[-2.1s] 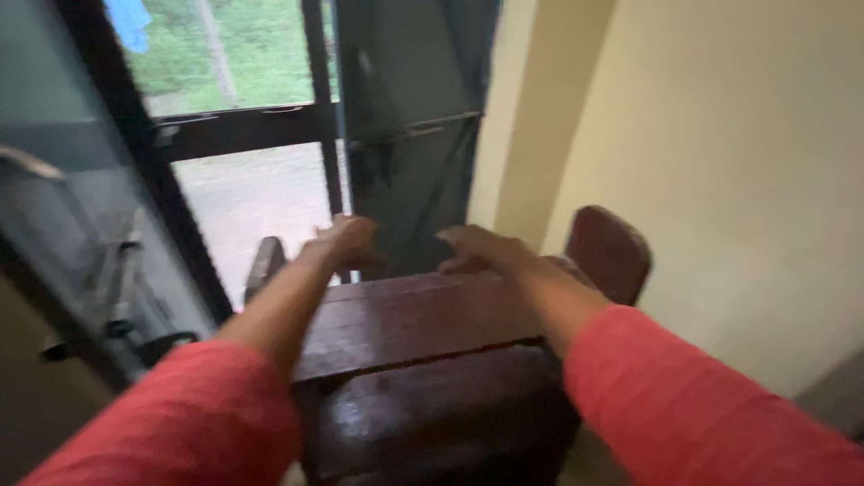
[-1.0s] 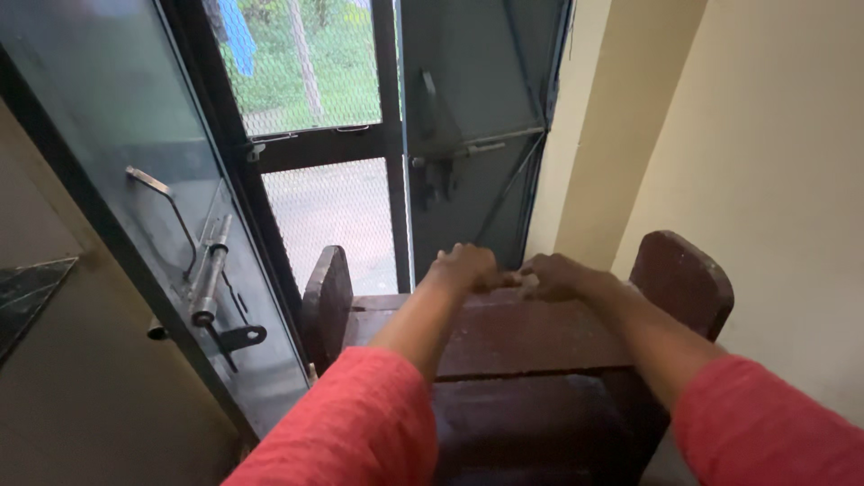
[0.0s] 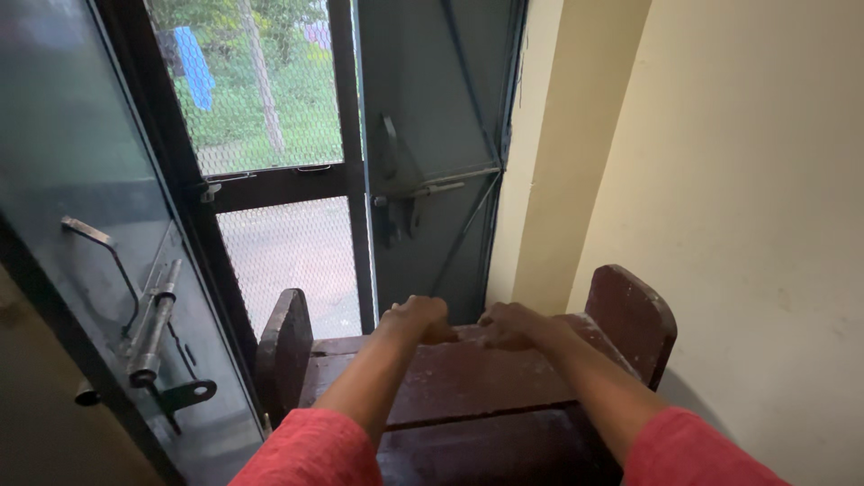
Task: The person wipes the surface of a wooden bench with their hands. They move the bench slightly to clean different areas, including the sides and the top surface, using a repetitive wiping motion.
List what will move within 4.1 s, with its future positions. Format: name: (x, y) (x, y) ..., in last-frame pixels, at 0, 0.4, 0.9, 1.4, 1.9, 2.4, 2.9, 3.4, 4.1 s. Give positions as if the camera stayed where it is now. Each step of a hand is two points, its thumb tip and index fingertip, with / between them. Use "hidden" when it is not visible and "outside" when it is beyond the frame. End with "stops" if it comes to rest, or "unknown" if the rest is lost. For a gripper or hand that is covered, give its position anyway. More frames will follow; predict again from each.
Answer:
left hand: (460, 341)/(438, 326) (456, 343)/(435, 327) (450, 345)/(431, 326) (464, 344)/(444, 322) (482, 344)/(464, 323) (479, 340)/(456, 321) (478, 339)/(456, 316) (476, 335)/(460, 307) (471, 343)/(452, 321)
right hand: (484, 344)/(481, 326) (476, 342)/(474, 325) (481, 339)/(481, 329) (510, 339)/(515, 331) (516, 337)/(519, 324) (514, 338)/(515, 320) (513, 335)/(515, 318) (507, 335)/(508, 313) (501, 335)/(496, 316)

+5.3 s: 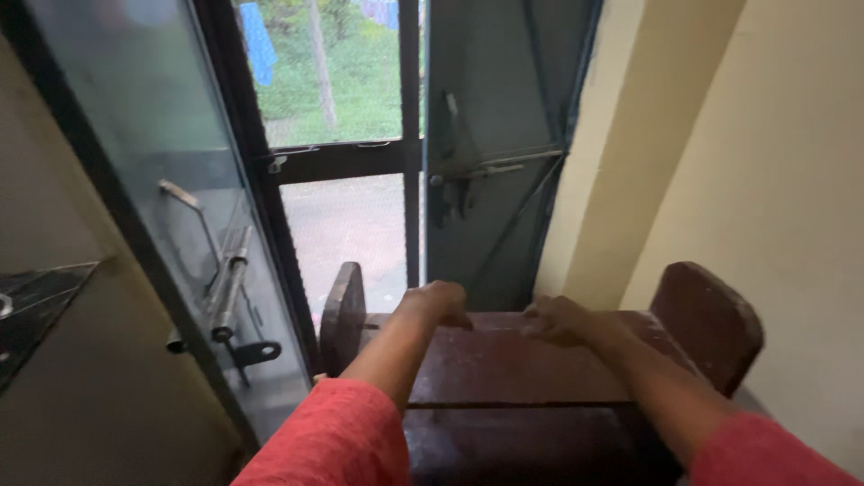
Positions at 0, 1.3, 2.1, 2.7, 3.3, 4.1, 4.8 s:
dark brown wooden bench: (527, 385) (467, 388) (501, 386) (511, 392) (519, 390) (519, 386) (491, 380)
left hand: (470, 328)/(457, 305) (372, 331)/(351, 295) (453, 359)/(442, 334) (461, 374)/(426, 336) (460, 417)/(440, 346) (458, 437)/(456, 351) (448, 411)/(444, 351)
right hand: (526, 331)/(528, 315) (359, 334)/(344, 305) (478, 369)/(475, 338) (465, 369)/(476, 340) (471, 396)/(489, 354) (512, 403)/(498, 357) (509, 438)/(517, 371)

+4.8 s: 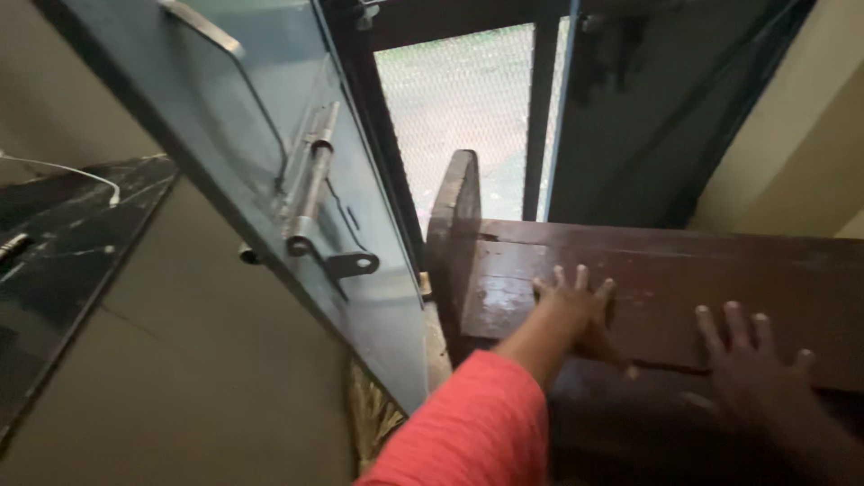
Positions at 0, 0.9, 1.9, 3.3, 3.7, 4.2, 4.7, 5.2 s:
dark brown wooden bench: (668, 324) (673, 338) (723, 346) (699, 335) (693, 337) (692, 329) (696, 333) (676, 332)
left hand: (606, 356)/(601, 277) (476, 209)/(458, 198) (478, 203)/(468, 165) (610, 319)/(604, 269) (609, 296)/(605, 276) (608, 304)/(599, 281) (638, 307)/(601, 285) (618, 302)/(596, 284)
right hand: (682, 398)/(707, 315) (539, 290)/(552, 265) (695, 379)/(735, 330) (697, 384)/(723, 324) (694, 385)/(722, 326) (693, 381)/(722, 321) (698, 387)/(720, 329) (691, 379)/(716, 327)

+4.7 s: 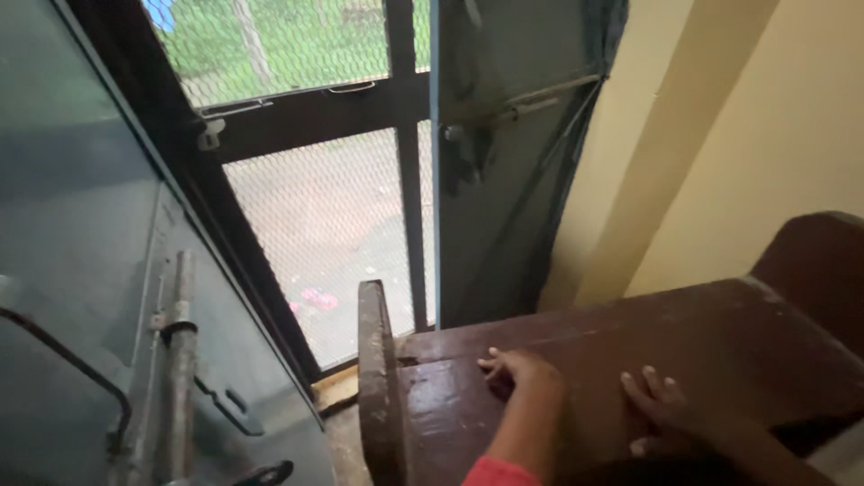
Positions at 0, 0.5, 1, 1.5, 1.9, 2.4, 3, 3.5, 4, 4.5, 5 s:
dark brown wooden bench: (607, 392) (589, 393) (607, 392) (620, 382) (621, 378) (606, 393) (622, 402) (618, 409) (608, 406) stops
left hand: (556, 382)/(514, 365) (535, 379)/(508, 362) (550, 410)/(505, 359) (576, 401)/(495, 347) (576, 388)/(496, 346) (575, 388)/(493, 340) (574, 394)/(492, 345) (573, 401)/(490, 353) (576, 394)/(498, 344) (579, 395)/(524, 347) (583, 440)/(539, 364)
right hand: (624, 444)/(620, 377) (614, 435)/(615, 373) (608, 432)/(607, 369) (605, 437)/(602, 359) (606, 422)/(592, 354) (602, 407)/(585, 346) unknown

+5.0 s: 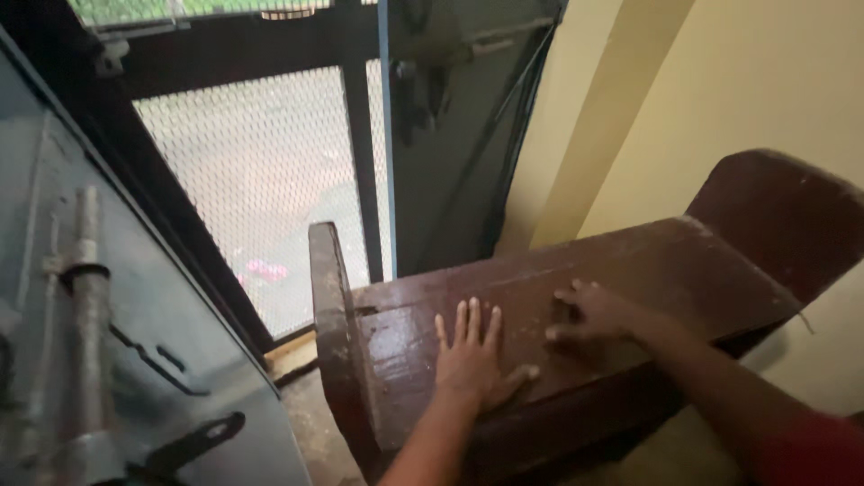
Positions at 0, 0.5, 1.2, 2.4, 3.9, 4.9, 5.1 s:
dark brown wooden bench: (560, 337) (559, 328) (540, 345) (559, 344) (561, 332) (563, 333) (570, 343)
left hand: (537, 370)/(491, 305) (529, 378)/(492, 312) (525, 317)/(480, 274) (524, 318)/(485, 279) (567, 326)/(513, 276) (423, 324)/(406, 279) (508, 361)/(466, 300)
right hand: (550, 336)/(557, 286) (585, 373)/(578, 305) (560, 316)/(572, 281) (543, 300)/(549, 259) (563, 312)/(561, 264) (497, 328)/(500, 300) (508, 328)/(513, 294)

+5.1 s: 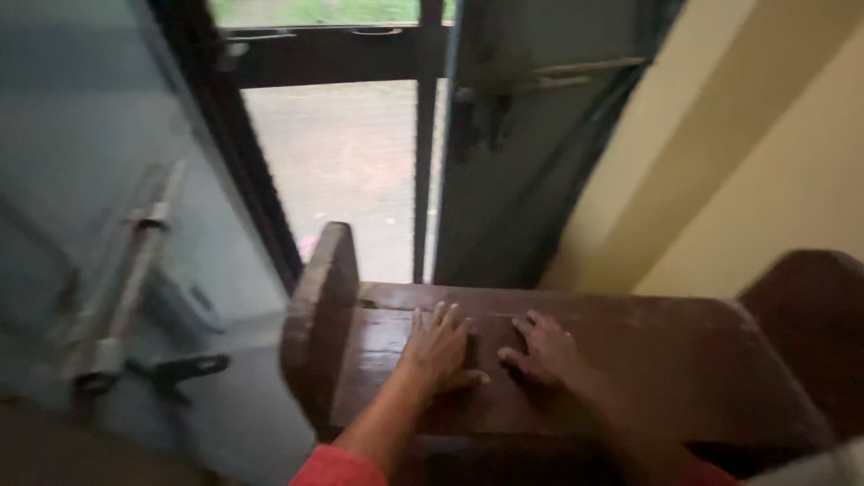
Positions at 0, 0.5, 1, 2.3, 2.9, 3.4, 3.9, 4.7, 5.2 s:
dark brown wooden bench: (560, 385) (581, 380) (543, 369) (578, 387) (564, 398) (565, 406) (580, 409) (578, 402) (526, 396)
left hand: (485, 383)/(465, 315) (543, 401)/(552, 342) (571, 408)/(570, 345) (543, 423)/(563, 357) (508, 418)/(519, 371) (449, 418)/(481, 362) (433, 438)/(483, 372) (505, 402)/(488, 349) (538, 344)/(508, 293)
right hand: (507, 353)/(524, 321) (590, 441)/(606, 357) (613, 412)/(604, 355) (614, 438)/(615, 367) (542, 451)/(555, 387) (557, 440)/(553, 372) (560, 429)/(556, 377) (526, 419)/(562, 376) (563, 333)/(578, 313)

